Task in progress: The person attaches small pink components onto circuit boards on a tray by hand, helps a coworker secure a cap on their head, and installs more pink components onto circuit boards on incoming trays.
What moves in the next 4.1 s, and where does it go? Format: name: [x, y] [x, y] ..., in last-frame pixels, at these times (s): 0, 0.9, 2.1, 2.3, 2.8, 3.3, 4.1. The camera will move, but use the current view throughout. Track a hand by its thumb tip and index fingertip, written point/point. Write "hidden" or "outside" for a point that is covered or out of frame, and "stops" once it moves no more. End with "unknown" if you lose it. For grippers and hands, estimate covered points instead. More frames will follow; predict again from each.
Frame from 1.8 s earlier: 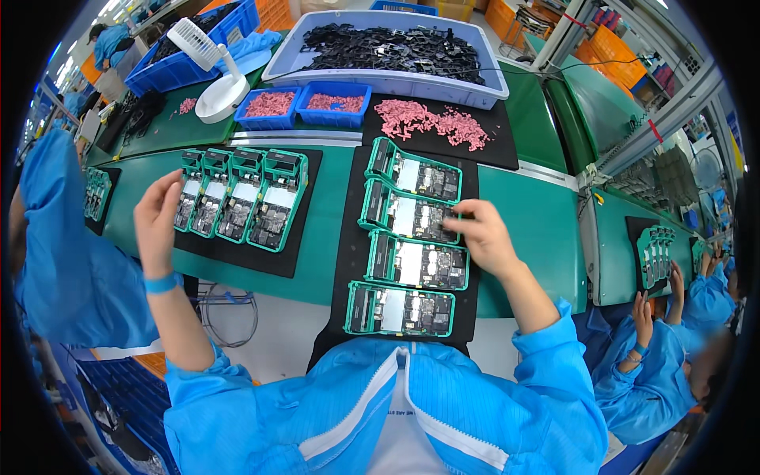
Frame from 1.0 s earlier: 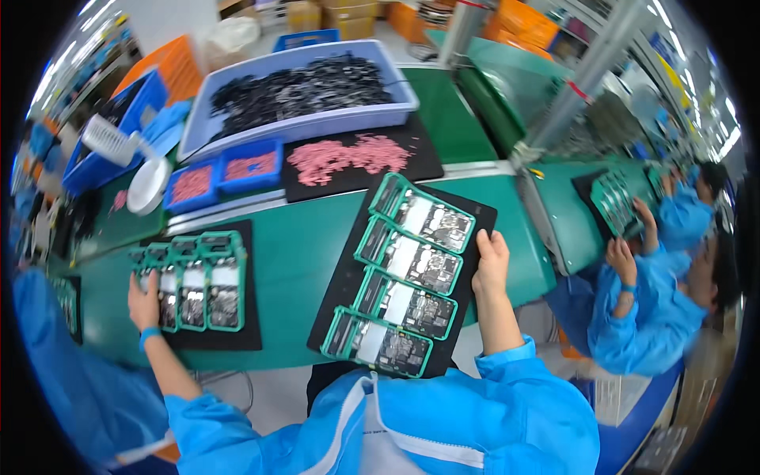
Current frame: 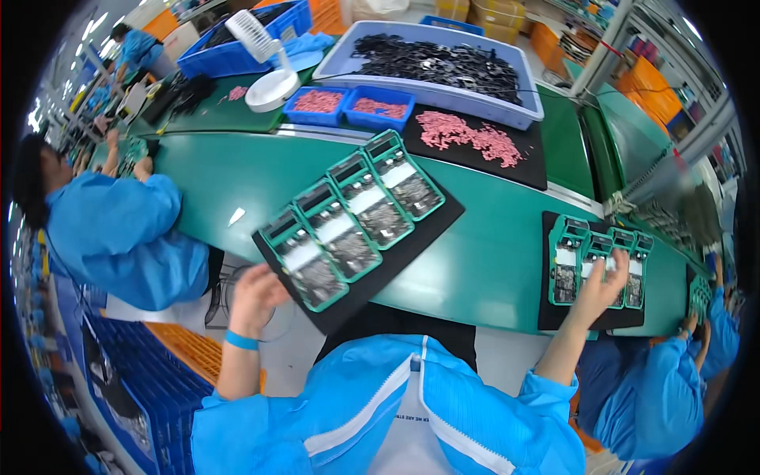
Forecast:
black tray with four green-cased circuit boards: [354, 226] [410, 244] [400, 246] stops
left hand: [271, 275]/[268, 265] [369, 340]/[381, 331] [413, 143]/[413, 141] [412, 143]/[410, 141] [434, 194]/[431, 191] [430, 192]/[435, 190] [450, 202]/[443, 192]
right hand: [600, 260]/[613, 250] [444, 152]/[445, 148] [482, 191]/[486, 192] [472, 217]/[477, 216] [472, 216]/[476, 215] [476, 215]/[479, 215] [491, 214]/[495, 216]

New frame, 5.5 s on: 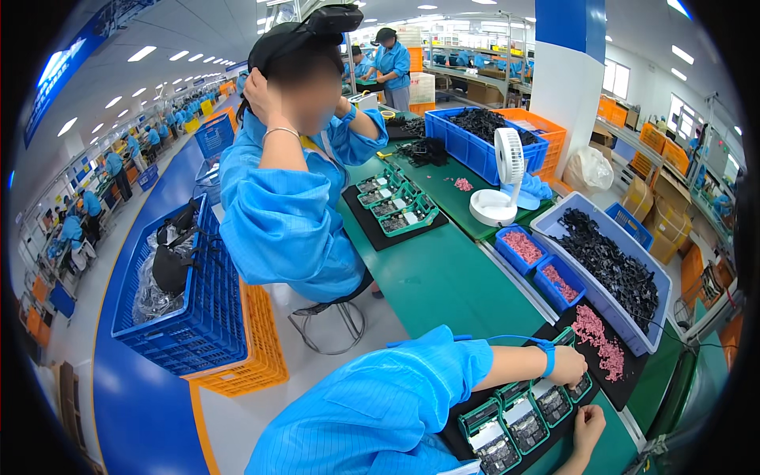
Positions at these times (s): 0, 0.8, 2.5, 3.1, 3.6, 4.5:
left hand: [566, 387]/[567, 385] [566, 385]/[568, 384] [543, 295]/[555, 285] [486, 303]/[488, 299] [516, 331]/[517, 329] unknown
right hand: [582, 410]/[583, 413] [583, 408]/[583, 411] [568, 402]/[567, 403] [561, 389]/[563, 387] [585, 410]/[585, 413] [587, 411]/[588, 416]

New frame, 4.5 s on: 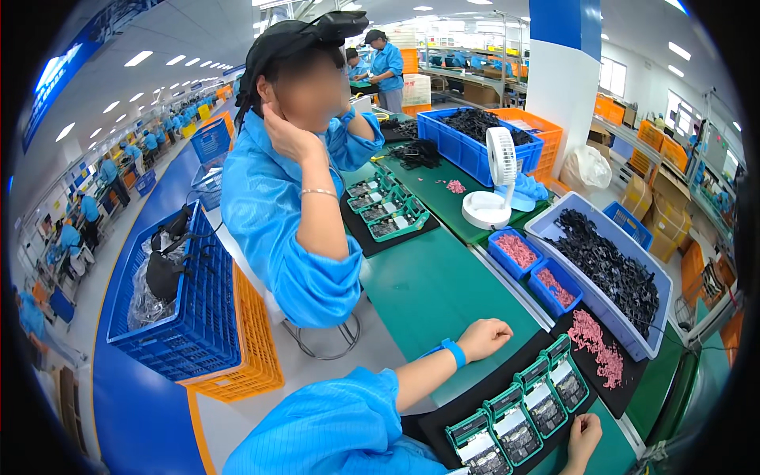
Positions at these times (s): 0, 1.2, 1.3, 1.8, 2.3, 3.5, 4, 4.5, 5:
right hand: [580, 419]/[580, 424] [582, 421]/[582, 424] [584, 417]/[584, 420] [592, 361]/[593, 364] [610, 363]/[611, 362] [605, 387]/[605, 389] [602, 388]/[602, 391] [583, 397]/[584, 398] [584, 397]/[584, 398]

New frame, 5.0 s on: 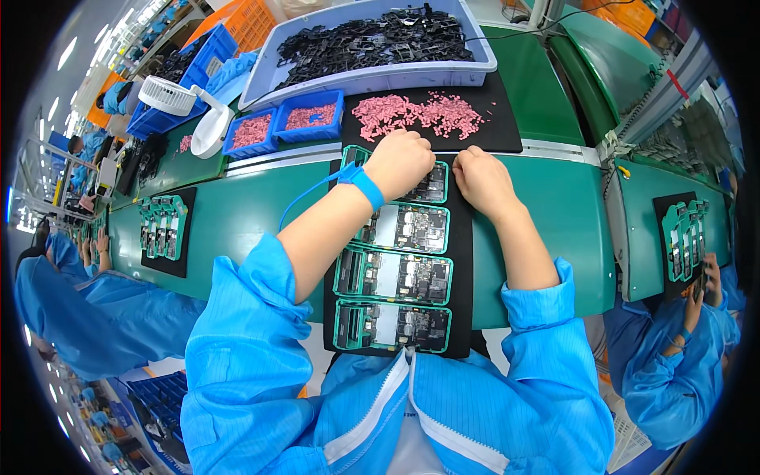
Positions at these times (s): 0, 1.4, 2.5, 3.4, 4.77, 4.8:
left hand: [418, 167]/[416, 167] [412, 172]/[426, 167] [438, 128]/[438, 126] [446, 140]/[441, 137] [418, 249]/[420, 246] [420, 249]/[420, 246]
right hand: [459, 169]/[460, 168] [450, 197]/[444, 194] [469, 167]/[474, 165] [462, 201]/[465, 199] [465, 193]/[466, 192] [465, 193]/[466, 192]

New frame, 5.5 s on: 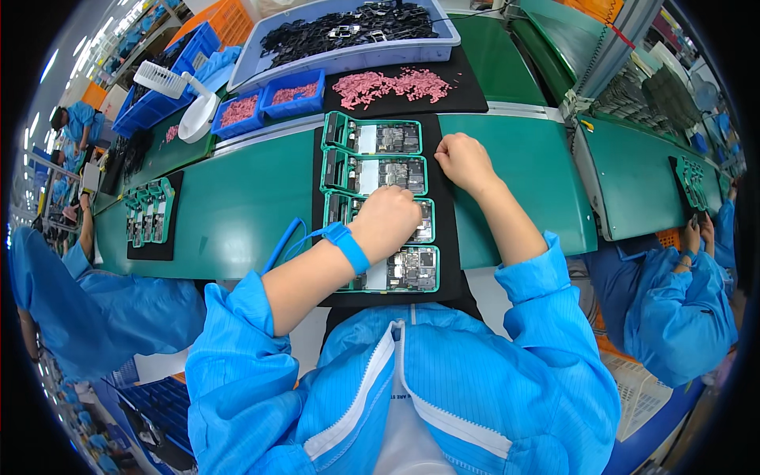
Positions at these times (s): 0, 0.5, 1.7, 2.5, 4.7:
black tray with four green-cased circuit boards: [379, 202] [379, 202] [379, 202] [424, 191] hidden
left hand: [403, 219]/[402, 217] [310, 160]/[310, 158] [319, 175]/[318, 170] [329, 166]/[331, 164] [313, 227]/[308, 213]
right hand: [440, 154]/[442, 154] [445, 157]/[447, 160] [444, 269]/[432, 257] [462, 142]/[468, 144] [558, 119]/[569, 105]

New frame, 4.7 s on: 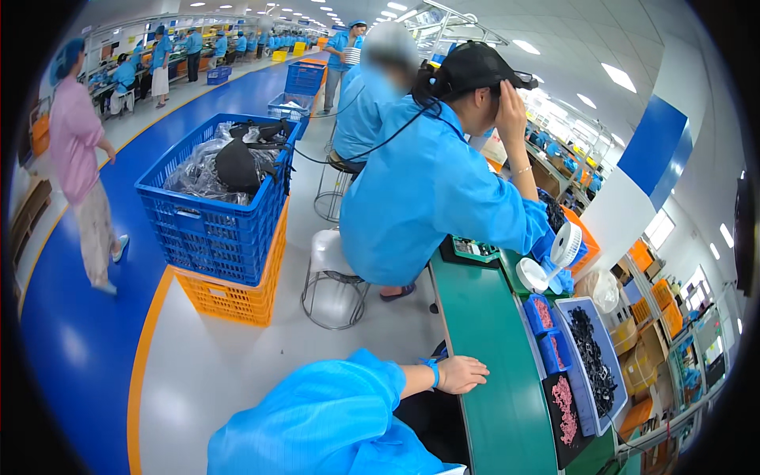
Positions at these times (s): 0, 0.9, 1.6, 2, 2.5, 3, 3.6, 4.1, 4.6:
left hand: [473, 385]/[483, 380] [456, 182]/[460, 174] [464, 117]/[464, 106] [470, 125]/[470, 113] [471, 119]/[475, 109] [468, 124]/[466, 107] [448, 101]/[452, 101] stops
right hand: outside [526, 282]/[529, 272] [484, 133]/[492, 125] [480, 129]/[485, 128] [487, 126]/[493, 127] [485, 133]/[492, 134] [496, 148]/[498, 154] [494, 148]/[496, 154] [471, 143]/[472, 148]

